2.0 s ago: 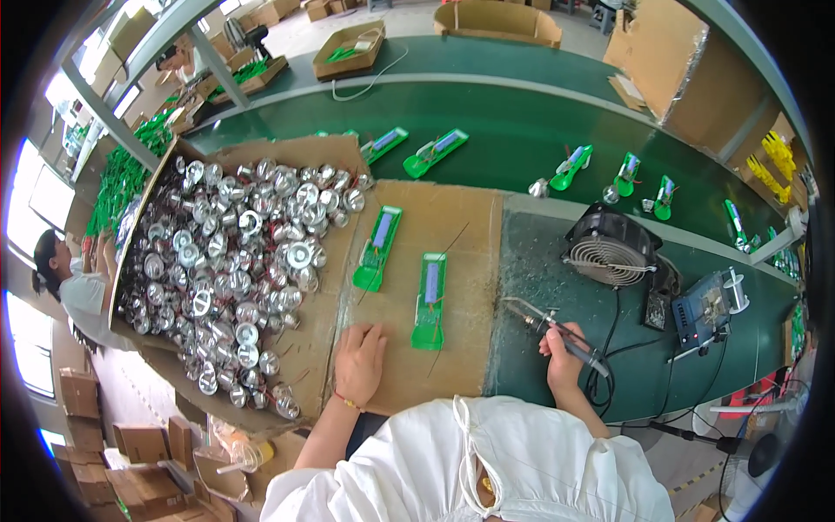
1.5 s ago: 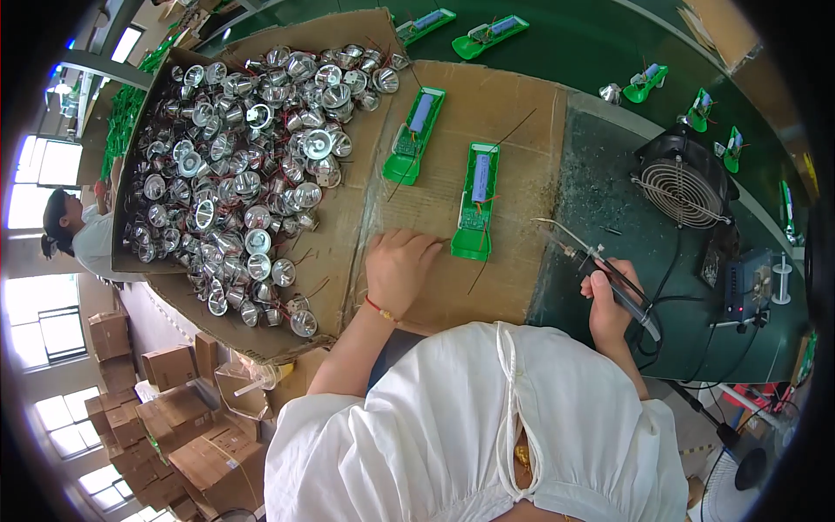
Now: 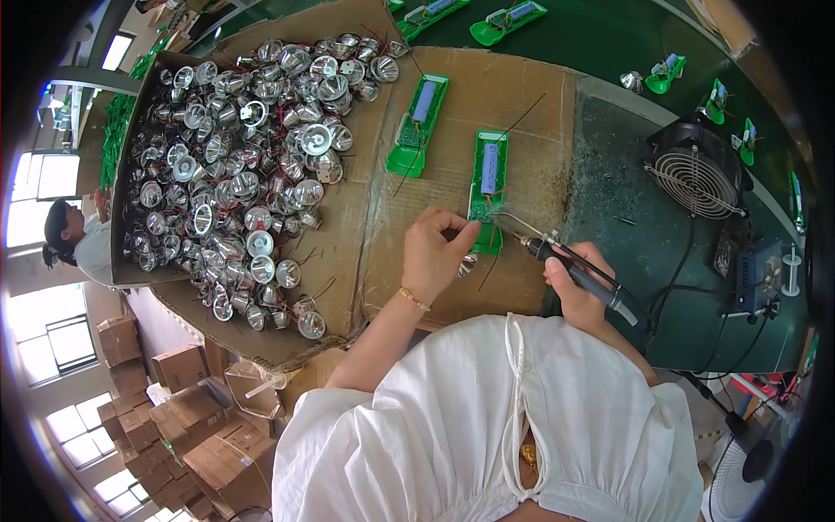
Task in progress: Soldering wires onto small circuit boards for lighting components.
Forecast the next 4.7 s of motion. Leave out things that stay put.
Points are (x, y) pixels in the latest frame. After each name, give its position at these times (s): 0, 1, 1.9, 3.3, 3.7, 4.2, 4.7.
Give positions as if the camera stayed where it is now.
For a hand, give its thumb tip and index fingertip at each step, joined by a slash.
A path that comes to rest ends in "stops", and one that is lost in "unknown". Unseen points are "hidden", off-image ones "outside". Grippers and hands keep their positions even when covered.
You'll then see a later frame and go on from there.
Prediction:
soldering iron: (574, 271) (577, 271) (578, 263) (590, 272) (609, 279) (624, 283) (590, 284)
left hand: (475, 223)/(465, 227) (474, 223)/(466, 227) (475, 227)/(465, 232) (476, 225)/(464, 232) (474, 225)/(464, 230) (458, 214)/(442, 211) (471, 229)/(465, 229)
right hand: (551, 259)/(558, 254) (551, 257)/(558, 250) (549, 246)/(551, 242) (570, 260)/(574, 251) (592, 264)/(593, 257) (610, 264)/(612, 259) (564, 271)/(573, 261)

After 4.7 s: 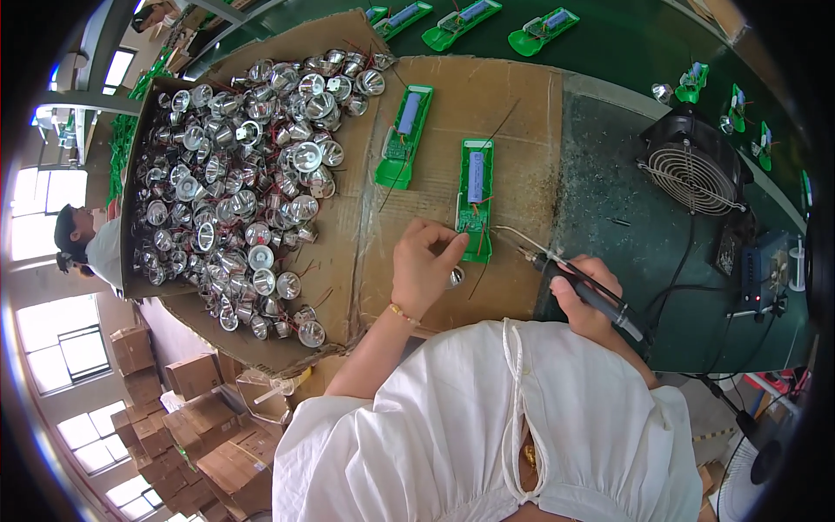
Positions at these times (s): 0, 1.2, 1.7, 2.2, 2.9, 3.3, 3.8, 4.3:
soldering iron: (582, 290) (584, 279) (595, 280) (631, 279) (621, 296) (619, 297) (612, 287) (625, 281)
green housing with battery and board: (475, 201) (475, 201) (475, 201) (475, 201) (480, 200) (551, 140) (660, 61) (660, 61)
green housing with battery and board: (543, 31) (543, 31) (543, 31) (543, 31) (543, 31) (543, 31) (590, 35) (539, 189)
silver reflector cup with wires: (453, 277) (453, 279) (452, 278) (449, 279) (457, 276) (529, 212) (636, 78) (636, 78)
left hand: (462, 237)/(456, 238) (470, 239)/(462, 240) (467, 239)/(460, 241) (463, 241)/(456, 241) (445, 236)/(444, 236) (502, 175)/(490, 180) (545, 37)/(534, 38) (478, 220)/(471, 219)
right hand: (554, 277)/(564, 267) (562, 267)/(569, 256) (575, 267)/(581, 258) (619, 268)/(627, 260) (606, 278)/(614, 270) (596, 275)/(603, 269) (589, 270)/(597, 264) (607, 268)/(611, 261)

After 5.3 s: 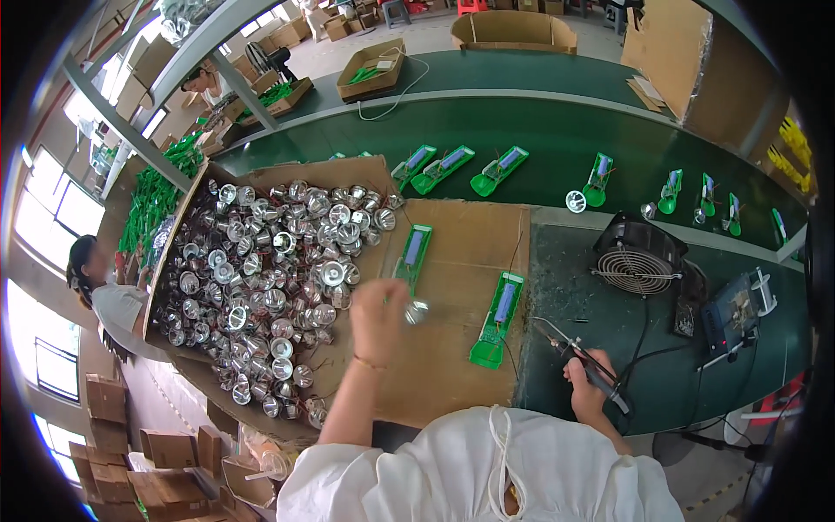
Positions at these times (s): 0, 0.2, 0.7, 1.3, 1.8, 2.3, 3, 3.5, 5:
soldering iron: (590, 371) (587, 372) (592, 378) (584, 373) (565, 384) (562, 383) (562, 380) (574, 377) (590, 357)
silver reflector cup with wires: (415, 312) hidden hidden hidden hidden hidden hidden hidden (563, 204)
left hand: (399, 289)/(399, 287) (453, 330)/(451, 328) (478, 345)/(472, 343) (474, 345)/(471, 347) (474, 350)/(470, 351) (479, 346)/(474, 349) (478, 346)/(472, 350) (477, 344)/(472, 350) (374, 278)/(350, 268)
right hand: (571, 358)/(577, 354) (567, 362)/(573, 358) (574, 364)/(579, 361) (566, 365)/(573, 359) (540, 375)/(550, 368) (536, 373)/(544, 367) (535, 368)/(542, 364) (551, 365)/(556, 359) (577, 346)/(580, 344)

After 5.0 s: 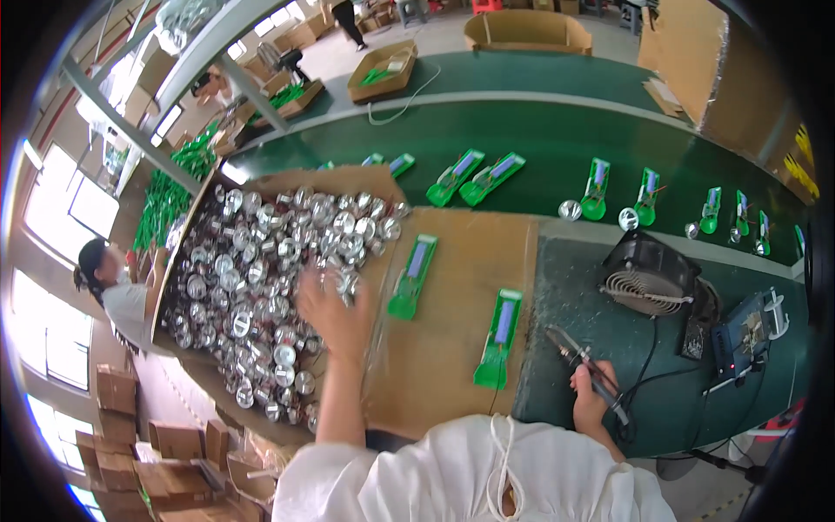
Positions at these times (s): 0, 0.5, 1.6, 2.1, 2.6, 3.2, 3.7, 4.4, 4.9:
soldering iron: (592, 378) (601, 382) (596, 390) (593, 396) (570, 408) (567, 410) (569, 405) (573, 402) (598, 390)
green housing with battery and board: (498, 339) (498, 339) (498, 339) (498, 339) (498, 339) (498, 339) (498, 339) (498, 339) (511, 317)
silver reflector cup with wires: hidden hidden (421, 373) (412, 367) hidden hidden hidden hidden (486, 378)
left hand: (371, 293)/(347, 282) (364, 327)/(357, 320) (421, 364)/(422, 350) (435, 385)/(438, 375) (477, 362)/(472, 362) (483, 363)/(475, 367) (482, 361)/(474, 365) (482, 359)/(473, 364) (488, 342)/(485, 346)
right hand: (579, 366)/(583, 364) (586, 366)/(588, 363) (581, 373)/(585, 367) (576, 381)/(579, 376) (543, 395)/(552, 388) (540, 397)/(549, 391) (541, 392)/(550, 387) (549, 389)/(556, 382) (581, 374)/(585, 369)

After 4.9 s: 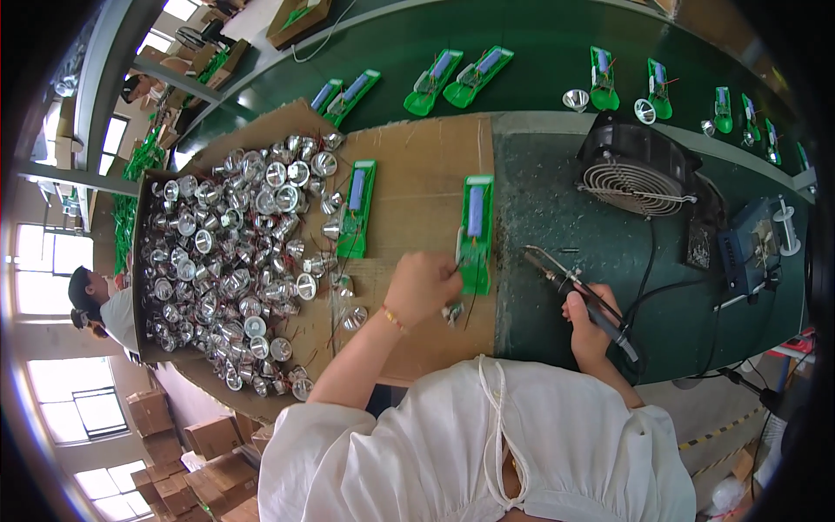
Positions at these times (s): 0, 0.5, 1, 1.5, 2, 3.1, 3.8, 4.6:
soldering iron: (592, 311) (581, 309) (588, 301) (598, 302) (586, 306) (559, 333) (545, 314) (552, 322)
green housing with battery and board: (475, 235) (540, 86) stops
green housing with battery and board: (478, 77) (481, 80) (455, 252) stops
silver reflector cup with wires: (453, 313) (502, 102) stops
silver reflector cup with wires: (355, 317) (355, 317) (355, 317) (355, 317) (355, 317) (413, 322) hidden hidden
silver reflector cup with wires: (307, 286) (307, 286) (307, 286) (336, 294) stops
silver reflector cup with wires: (343, 286) (343, 286) (343, 286) (358, 277) stops
left hand: (457, 267)/(455, 271) (472, 109)/(461, 110) (438, 301)/(403, 291) (373, 309)/(353, 288) (361, 296)/(374, 325) (430, 287)/(431, 289) (445, 280)/(439, 286) (448, 291)/(443, 287)
right hand: (570, 293)/(575, 286) (556, 291)/(563, 291) (567, 284)/(572, 284) (579, 284)/(581, 280) (569, 291)/(572, 285) (530, 322)/(539, 312) (512, 302)/(520, 297) (522, 309)/(530, 302)

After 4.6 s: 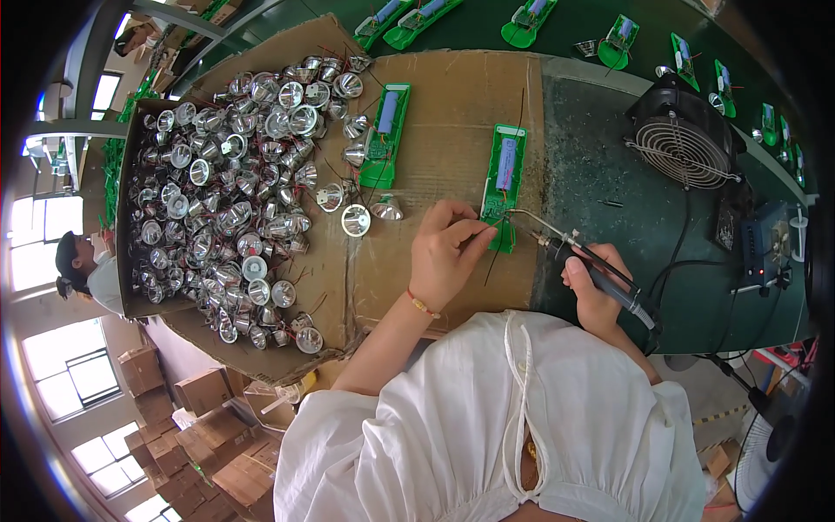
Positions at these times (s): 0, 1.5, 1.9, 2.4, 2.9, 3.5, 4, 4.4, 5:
soldering iron: (598, 275) (626, 270) (624, 263) (619, 265) (632, 250) (616, 297) (599, 304) (594, 299) (598, 294)
green housing with battery and board: (502, 188) (502, 188) (490, 53) (516, 15) stops
green housing with battery and board: (527, 22) (527, 22) (527, 22) (558, 38) (504, 205) stops
silver reflector cup with wires: hidden hidden (464, 109) (471, 35) stops
silver reflector cup with wires: (355, 219) (355, 219) (355, 219) (355, 219) (355, 219) (402, 249) hidden hidden hidden
left hand: (487, 231)/(483, 225) (480, 221)/(475, 220) (468, 72)/(462, 79) (518, 55)/(512, 47) (408, 239)/(385, 232) (425, 234)/(420, 233) (491, 247)/(484, 249) unknown
right hand: (569, 258)/(575, 251) (608, 249)/(612, 243) (603, 238)/(609, 235) (596, 243)/(602, 241) (619, 231)/(619, 228) (595, 283)/(602, 274) (568, 284)/(579, 276) (564, 283)/(575, 276) (566, 276)/(574, 268)

